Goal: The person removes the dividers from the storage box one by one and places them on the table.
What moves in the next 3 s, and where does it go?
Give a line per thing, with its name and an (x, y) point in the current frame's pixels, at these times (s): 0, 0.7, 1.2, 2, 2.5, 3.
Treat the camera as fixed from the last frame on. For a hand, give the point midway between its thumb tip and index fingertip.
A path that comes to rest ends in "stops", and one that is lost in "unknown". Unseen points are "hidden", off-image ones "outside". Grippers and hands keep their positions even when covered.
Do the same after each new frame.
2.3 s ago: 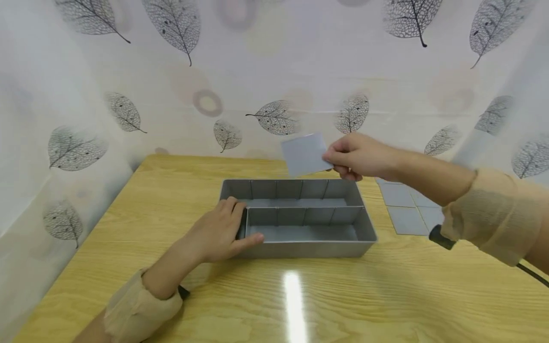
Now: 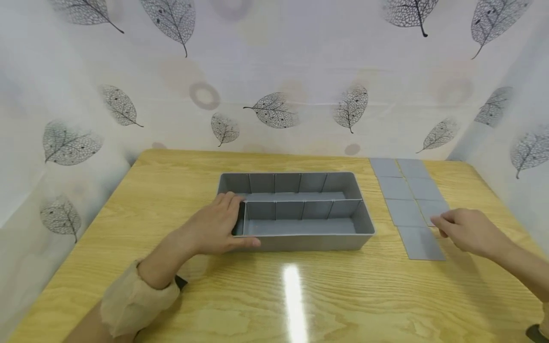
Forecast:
small gray square divider: (245, 219) (245, 219) (246, 218) (242, 210) (270, 168) (406, 183)
left hand: (250, 219) (245, 224) (246, 229) (248, 225) stops

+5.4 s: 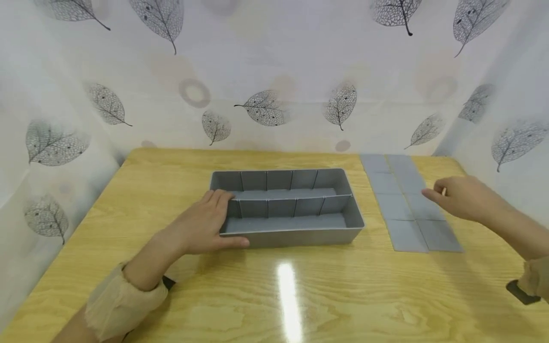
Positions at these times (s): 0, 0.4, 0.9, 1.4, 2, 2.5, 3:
long gray ribbed divider: (287, 207) (287, 207) (282, 208) (281, 203) (328, 131) (478, 191) (460, 202)
left hand: (240, 217) (220, 194) (206, 217) stops
right hand: (428, 200) (340, 186) (294, 204) (292, 200) (355, 139) (491, 180) (477, 201)

